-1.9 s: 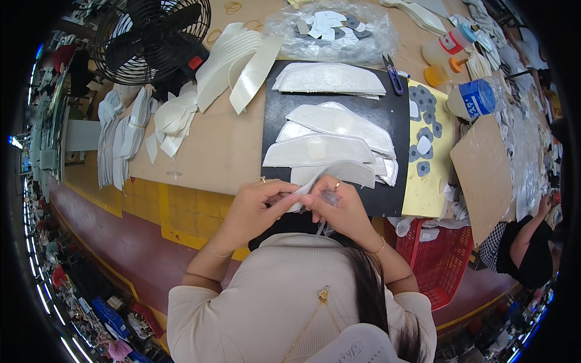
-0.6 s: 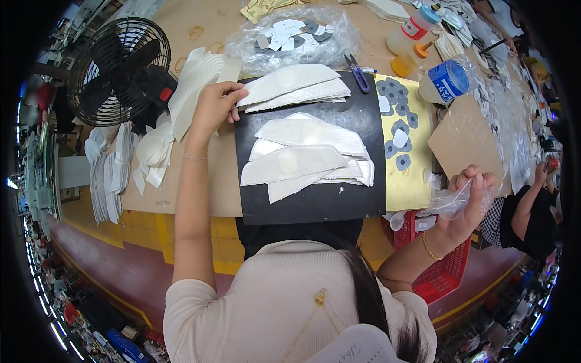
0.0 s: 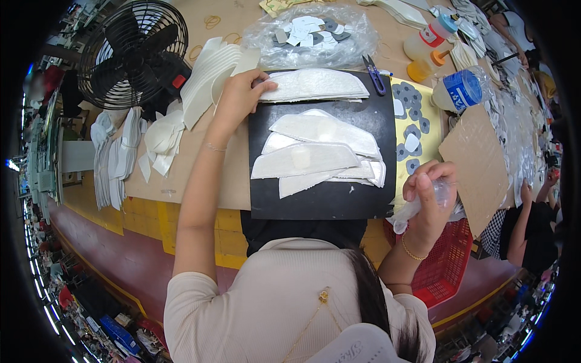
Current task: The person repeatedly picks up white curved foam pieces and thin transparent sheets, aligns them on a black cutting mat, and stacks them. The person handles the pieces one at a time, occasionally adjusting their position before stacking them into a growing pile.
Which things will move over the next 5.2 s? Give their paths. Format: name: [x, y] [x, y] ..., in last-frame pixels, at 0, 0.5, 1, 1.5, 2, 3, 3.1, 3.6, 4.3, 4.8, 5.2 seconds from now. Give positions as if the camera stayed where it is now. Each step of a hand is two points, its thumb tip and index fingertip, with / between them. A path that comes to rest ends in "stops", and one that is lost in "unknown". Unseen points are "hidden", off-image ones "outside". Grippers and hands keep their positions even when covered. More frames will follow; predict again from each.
white curved foam piece: [304, 159] [304, 159] [322, 158] [325, 159] [327, 161] [325, 160] [324, 161] [330, 168] [322, 195] [316, 88] [307, 84]
bunch of thin transparent sheets: [427, 200] [385, 196] [312, 191] [309, 193] [310, 197] [310, 195] [310, 195] [324, 213] [366, 196] [489, 219] [437, 191]
left hand: [275, 85]/[266, 84] [266, 158]/[250, 152] [280, 180]/[281, 169] [279, 184]/[283, 171] [283, 190]/[286, 175] [281, 190]/[286, 173] [281, 189]/[286, 174] [299, 203]/[303, 191] [283, 202]/[301, 188] [265, 95]/[271, 82] [286, 132]/[271, 114]
right hand: [418, 177]/[430, 177] [361, 183]/[371, 180] [289, 178]/[288, 176] [288, 180]/[289, 183] [291, 186]/[292, 187] [290, 184]/[289, 186] [290, 185]/[289, 187] [308, 199]/[313, 200] [340, 203]/[364, 192] [507, 206]/[509, 188] [447, 173]/[446, 166]

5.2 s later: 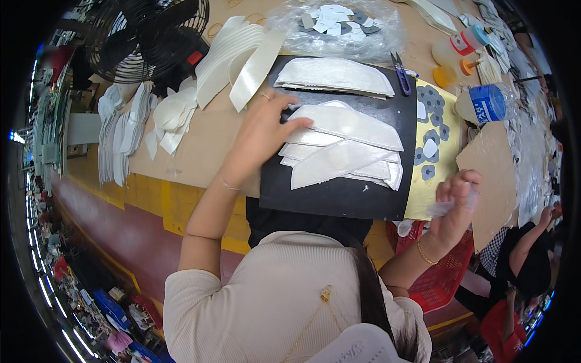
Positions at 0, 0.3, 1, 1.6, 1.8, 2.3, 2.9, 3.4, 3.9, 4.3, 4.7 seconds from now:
white curved foam piece: [347, 123] [349, 122] [358, 140] [359, 149] [359, 160] [351, 176] [338, 72] stops
white curved foam piece: [340, 161] [340, 161] [340, 161] [340, 161] [340, 161] [340, 161] [340, 161] [340, 161] [351, 153] [351, 151] [345, 152]
bunch of thin transparent sheets: [452, 203] [407, 193] [352, 176] [353, 193] [367, 202] [411, 196] [469, 212] [381, 197] [337, 179] [338, 178] [337, 184]
left hand: [305, 120]/[291, 100] [312, 127]/[302, 111] [312, 164]/[323, 151] [322, 181]/[324, 171] [321, 182]/[326, 172] [309, 160]/[323, 150] [289, 66]/[290, 62] [308, 185]/[292, 162] [302, 171]/[305, 157] [301, 173]/[308, 160] [301, 169]/[308, 164]
right hand: [466, 187]/[464, 179] [396, 169]/[397, 169] [326, 161]/[328, 162] [333, 182]/[340, 185] [351, 183]/[358, 189] [381, 181]/[402, 187] [494, 204]/[492, 206] [353, 195]/[358, 184] [312, 171]/[313, 167] [312, 170]/[314, 170] [314, 176]/[317, 177]

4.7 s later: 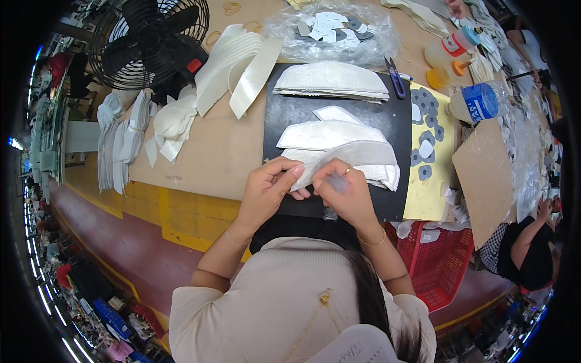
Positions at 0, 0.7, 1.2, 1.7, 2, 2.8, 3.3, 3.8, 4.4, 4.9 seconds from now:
white curved foam piece: [343, 155] [352, 163] [369, 124] [334, 79] stops
white curved foam piece: [330, 133] [330, 133] [330, 133] [330, 133] [330, 133] [354, 146] [354, 147] [348, 145] [334, 159] [340, 157]
bunch of thin transparent sheets: [336, 187] [378, 183] [454, 196] [468, 201] [390, 195] [337, 183] [338, 186] [328, 184] [337, 191] [416, 193]
left hand: [300, 174]/[306, 169] [309, 170]/[319, 162] [299, 104]/[303, 100] [287, 72]/[283, 73] [288, 115]/[272, 111] [303, 174]/[313, 158] [302, 175]/[312, 159] [296, 167]/[300, 159] [293, 174]/[298, 167] [275, 139]/[286, 130]
right hand: [313, 180]/[316, 181] [353, 174]/[376, 165] [463, 171]/[464, 187] [490, 194]/[497, 192] [376, 177]/[384, 168] [312, 169]/[312, 170] [313, 170]/[312, 172] [306, 170]/[305, 172] [322, 179]/[331, 182] [396, 176]/[411, 181]

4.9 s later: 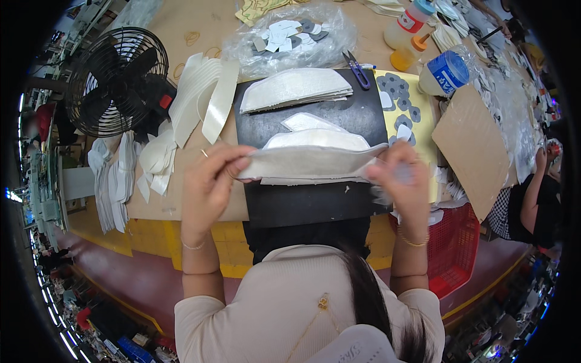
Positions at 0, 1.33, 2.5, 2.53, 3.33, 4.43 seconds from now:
white curved foam piece: [310, 162] [293, 88] [293, 88] [293, 88] [293, 88] hidden
white curved foam piece: [316, 140] [305, 170] [311, 191] [310, 195] [283, 171] [296, 85]
bunch of thin transparent sheets: [394, 181] [335, 195] [350, 188] [350, 189] [370, 194] [387, 191]
left hand: [242, 159]/[250, 149] [285, 193]/[282, 156] [310, 192]/[312, 158] [311, 193]/[312, 160] [275, 165]/[272, 148] [286, 131]/[269, 100]
right hand: [370, 170]/[387, 170] [310, 164]/[309, 165] [316, 177]/[322, 172] [317, 177]/[323, 173] [358, 166]/[372, 171] [372, 172]/[369, 166]

